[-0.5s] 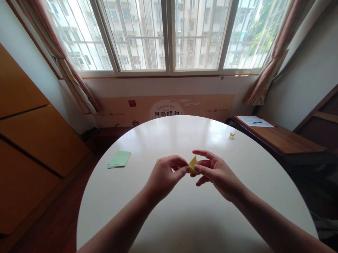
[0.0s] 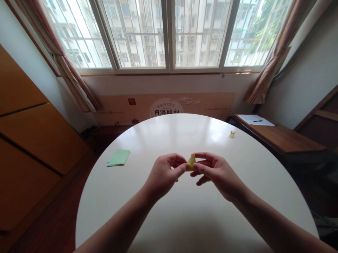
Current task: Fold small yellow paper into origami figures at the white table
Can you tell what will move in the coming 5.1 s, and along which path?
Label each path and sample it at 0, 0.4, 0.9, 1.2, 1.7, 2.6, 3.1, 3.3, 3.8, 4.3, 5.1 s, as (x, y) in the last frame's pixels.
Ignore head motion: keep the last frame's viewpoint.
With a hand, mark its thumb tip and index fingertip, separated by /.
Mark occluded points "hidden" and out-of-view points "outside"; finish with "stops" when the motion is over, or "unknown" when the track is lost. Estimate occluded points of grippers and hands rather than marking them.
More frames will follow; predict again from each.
left hand: (190, 166)/(190, 167) (188, 167)/(189, 167) (189, 165)/(189, 166) (188, 165)/(188, 165) (186, 165)/(187, 166) (185, 165)/(183, 166) (186, 165)/(182, 166) (187, 165)/(183, 166) (184, 164)/(179, 164) (184, 163)/(179, 164) (196, 175)/(193, 177)
right hand: (193, 164)/(191, 156) (193, 164)/(192, 158) (192, 165)/(191, 159) (192, 165)/(191, 160) (192, 166)/(191, 160) (190, 170)/(189, 153) (190, 171)/(192, 147) (190, 172)/(193, 147) (189, 169)/(195, 145) (197, 162)/(190, 157) (192, 171)/(193, 176)

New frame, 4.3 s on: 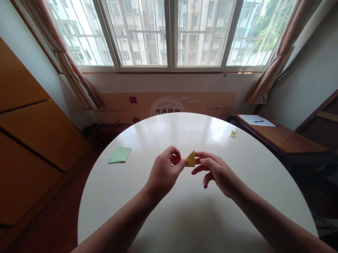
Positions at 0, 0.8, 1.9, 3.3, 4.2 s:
small folded yellow paper: (191, 160) (192, 163) (197, 156) (200, 156) (197, 158)
left hand: (186, 161)/(180, 162) (197, 172)/(194, 175) (193, 164)/(191, 165) (184, 161)/(181, 162) (196, 168)/(195, 169)
right hand: (198, 160)/(191, 155) (194, 169)/(194, 174) (198, 162)/(198, 167) (200, 162)/(200, 167) (194, 160)/(189, 160)

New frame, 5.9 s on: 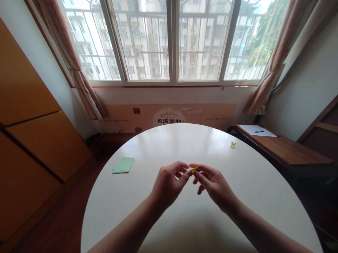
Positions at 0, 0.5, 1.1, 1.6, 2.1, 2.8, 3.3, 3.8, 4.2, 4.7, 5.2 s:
small folded yellow paper: (193, 170) (191, 172) (189, 172) (188, 176) (190, 178) (193, 185) (189, 177) (188, 176) (188, 181) (191, 180) (194, 173)
left hand: (191, 172)/(191, 172) (190, 174)/(191, 174) (190, 172)/(191, 168) (190, 174)/(194, 176) (187, 175)/(192, 170) (193, 179)/(196, 180) (192, 175)/(194, 175) (189, 175)/(194, 174) (191, 176)/(194, 178) (192, 178)/(195, 181) (181, 173)/(192, 165)
right hand: (193, 172)/(188, 167) (194, 171)/(190, 168) (192, 172)/(187, 170) (193, 172)/(185, 175) (193, 175)/(187, 173) (198, 180)/(190, 176) (194, 176)/(191, 177) (194, 177)/(189, 175) (193, 176)/(186, 176) (194, 177)/(187, 175) (199, 170)/(193, 169)

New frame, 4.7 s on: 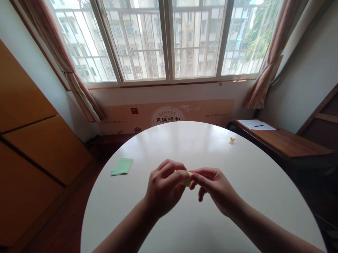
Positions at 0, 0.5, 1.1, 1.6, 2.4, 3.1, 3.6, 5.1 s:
small folded yellow paper: (187, 179) (191, 172) (192, 173) (193, 176) (194, 176) stops
left hand: (189, 177)/(192, 180) (178, 173)/(188, 164) (192, 173)/(192, 176) (190, 173)/(190, 176) (190, 171)/(191, 174) (189, 174)/(190, 178) (192, 174)/(192, 178) (193, 176)/(193, 182)
right hand: (190, 176)/(184, 174) (196, 169)/(190, 168) (196, 171)/(191, 169) (195, 172)/(192, 172) (195, 169)/(195, 173) (194, 169)/(196, 174) (193, 170)/(193, 176) (192, 170)/(193, 177)

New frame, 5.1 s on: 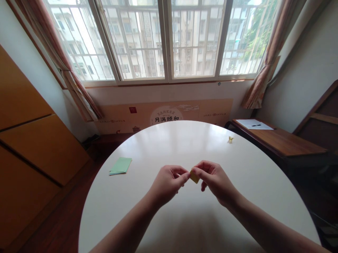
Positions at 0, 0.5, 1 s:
left hand: (192, 174)/(192, 181) (188, 171)/(188, 177) (187, 171)/(188, 173)

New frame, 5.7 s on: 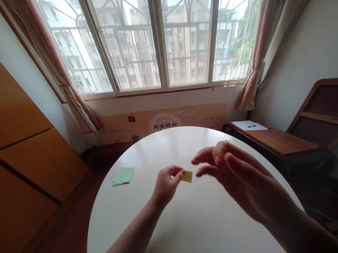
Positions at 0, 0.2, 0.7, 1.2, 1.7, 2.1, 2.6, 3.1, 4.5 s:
small folded yellow paper: hidden (187, 175) (194, 177) (195, 185) (194, 180) (195, 185) (196, 183) (196, 188) (197, 179)
right hand: (229, 164)/(219, 177) (201, 158)/(198, 157) (195, 181)/(194, 182) (200, 186)/(200, 187) (198, 176)/(198, 180) (192, 180)/(194, 184) (195, 178)/(195, 180) (193, 180)/(196, 185) (195, 172)/(197, 177)

